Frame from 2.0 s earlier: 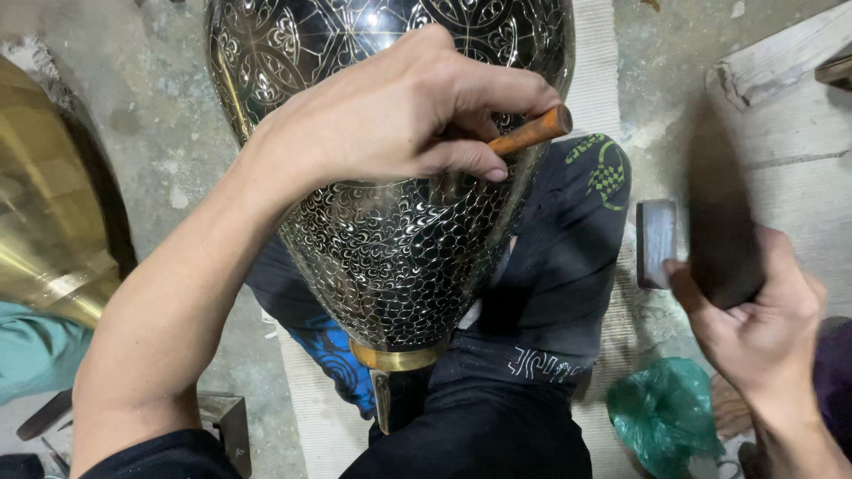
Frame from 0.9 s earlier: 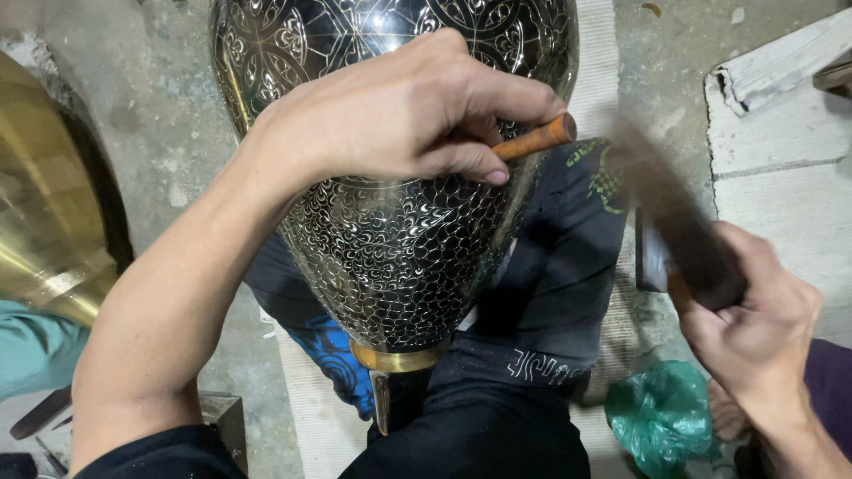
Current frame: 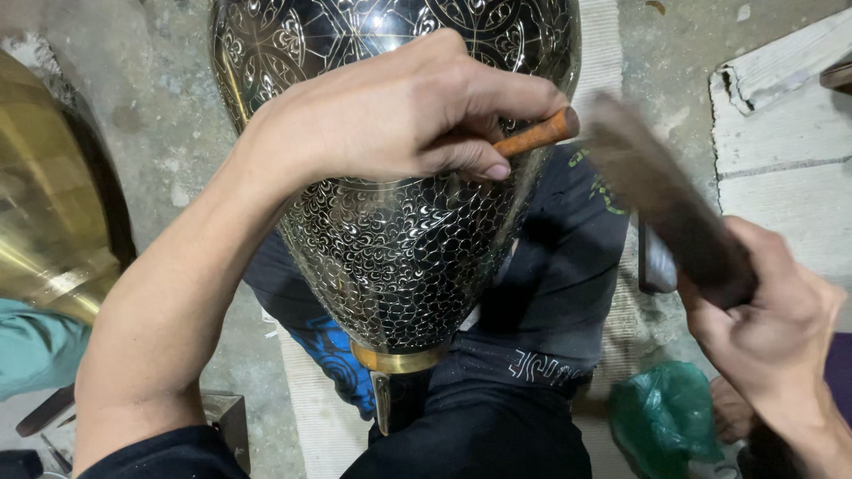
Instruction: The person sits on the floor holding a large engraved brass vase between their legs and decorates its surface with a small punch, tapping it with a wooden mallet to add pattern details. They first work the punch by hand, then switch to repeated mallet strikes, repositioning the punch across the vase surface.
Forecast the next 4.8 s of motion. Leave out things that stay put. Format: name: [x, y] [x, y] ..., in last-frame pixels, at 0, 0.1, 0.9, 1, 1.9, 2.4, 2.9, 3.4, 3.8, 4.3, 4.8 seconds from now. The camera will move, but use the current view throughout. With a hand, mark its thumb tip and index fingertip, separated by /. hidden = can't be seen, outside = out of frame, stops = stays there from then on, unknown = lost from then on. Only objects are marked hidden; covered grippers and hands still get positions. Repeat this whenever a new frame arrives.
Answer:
orange-handled metal punch: [534, 136] [534, 136] [525, 111] [526, 109] [530, 133] [488, 137] [492, 136] [490, 143] [492, 144] [499, 138] [493, 142]
dark wooden stick mallet: [671, 200] [764, 179] [657, 169] [669, 170] [644, 187] [615, 164] [765, 139] [669, 167] [674, 165] [807, 131] [675, 167]
left hand: [514, 175]/[559, 115] [515, 174]/[558, 116] [516, 157]/[549, 82] [512, 154]/[548, 79] [512, 169]/[561, 103] [488, 170]/[489, 110] [493, 175]/[500, 105] [497, 174]/[508, 106] [498, 175]/[504, 110] [500, 175]/[509, 112] [498, 172]/[514, 110]
right hand: [676, 271]/[723, 230] [680, 271]/[727, 228] [668, 273]/[690, 207] [673, 257]/[705, 206] [682, 264]/[711, 213] [670, 246]/[680, 185] [746, 240]/[742, 195] [747, 248]/[737, 203] [759, 249]/[746, 211] [761, 247]/[747, 219] [754, 240]/[741, 208]

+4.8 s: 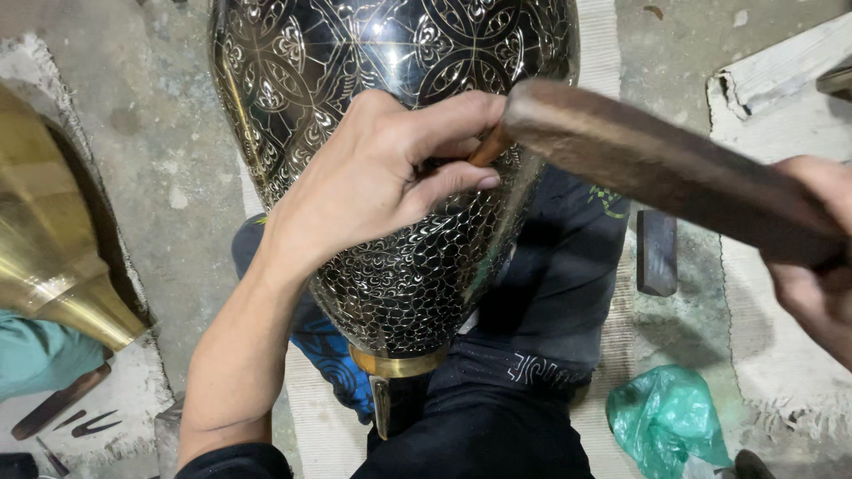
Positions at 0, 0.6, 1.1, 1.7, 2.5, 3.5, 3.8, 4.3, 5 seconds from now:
orange-handled metal punch: [491, 146] [485, 115] [491, 120] [491, 130] [426, 152] [415, 173] [427, 162] [431, 156] [426, 152]
dark wooden stick mallet: [672, 170] [636, 157] [690, 113] [730, 119] [635, 120] [607, 157] [599, 127] [596, 90] [602, 166]
left hand: [497, 176]/[513, 114] [495, 152]/[494, 88] [489, 158]/[480, 121] [489, 164]/[498, 111] [448, 157]/[425, 117] [444, 164]/[414, 163] [449, 162]/[424, 148] [447, 167]/[431, 136] [436, 168]/[424, 168]
right hand: [751, 243]/[738, 211] [711, 229]/[721, 170] [768, 199]/[758, 197] [742, 230]/[743, 210] [746, 174]/[730, 112] [744, 190]/[728, 133] [744, 192]/[729, 139] [745, 197]/[731, 141] [749, 201]/[735, 148]

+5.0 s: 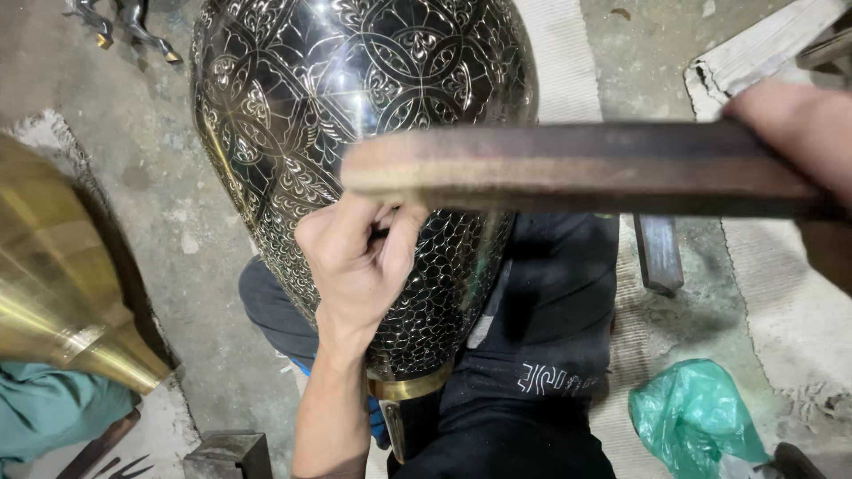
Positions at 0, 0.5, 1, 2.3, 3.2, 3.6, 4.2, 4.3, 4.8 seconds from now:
orange-handled metal punch: [403, 179] [400, 176] [402, 164] [514, 220] [519, 242] [518, 246] stops
dark wooden stick mallet: [586, 168] [592, 138] [745, 66] [570, 255] [617, 331] [647, 330] [576, 325] [643, 347] [594, 333]
left hand: [417, 192]/[404, 193] [418, 182]/[408, 157] [416, 176]/[403, 146] [492, 250]/[540, 211] [486, 263]/[539, 230] [485, 265]/[549, 233] [481, 271]/[548, 238] [478, 267]/[544, 235] [479, 271]/[554, 246]
right hand: [737, 185]/[713, 135] [740, 169]/[712, 117] [771, 158]/[722, 94] [552, 325]/[568, 308] [567, 354]/[590, 340] [565, 360]/[583, 353] [566, 367]/[587, 356] stops

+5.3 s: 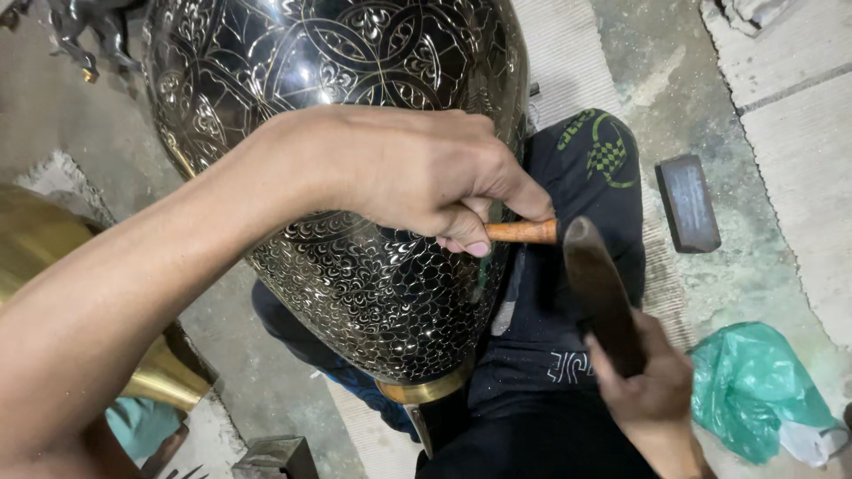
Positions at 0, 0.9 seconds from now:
dark wooden stick mallet: [603, 297] [665, 269]
left hand: [499, 255]/[563, 222] [480, 243]/[538, 192]
right hand: [595, 338]/[622, 320] [626, 312]/[646, 300]

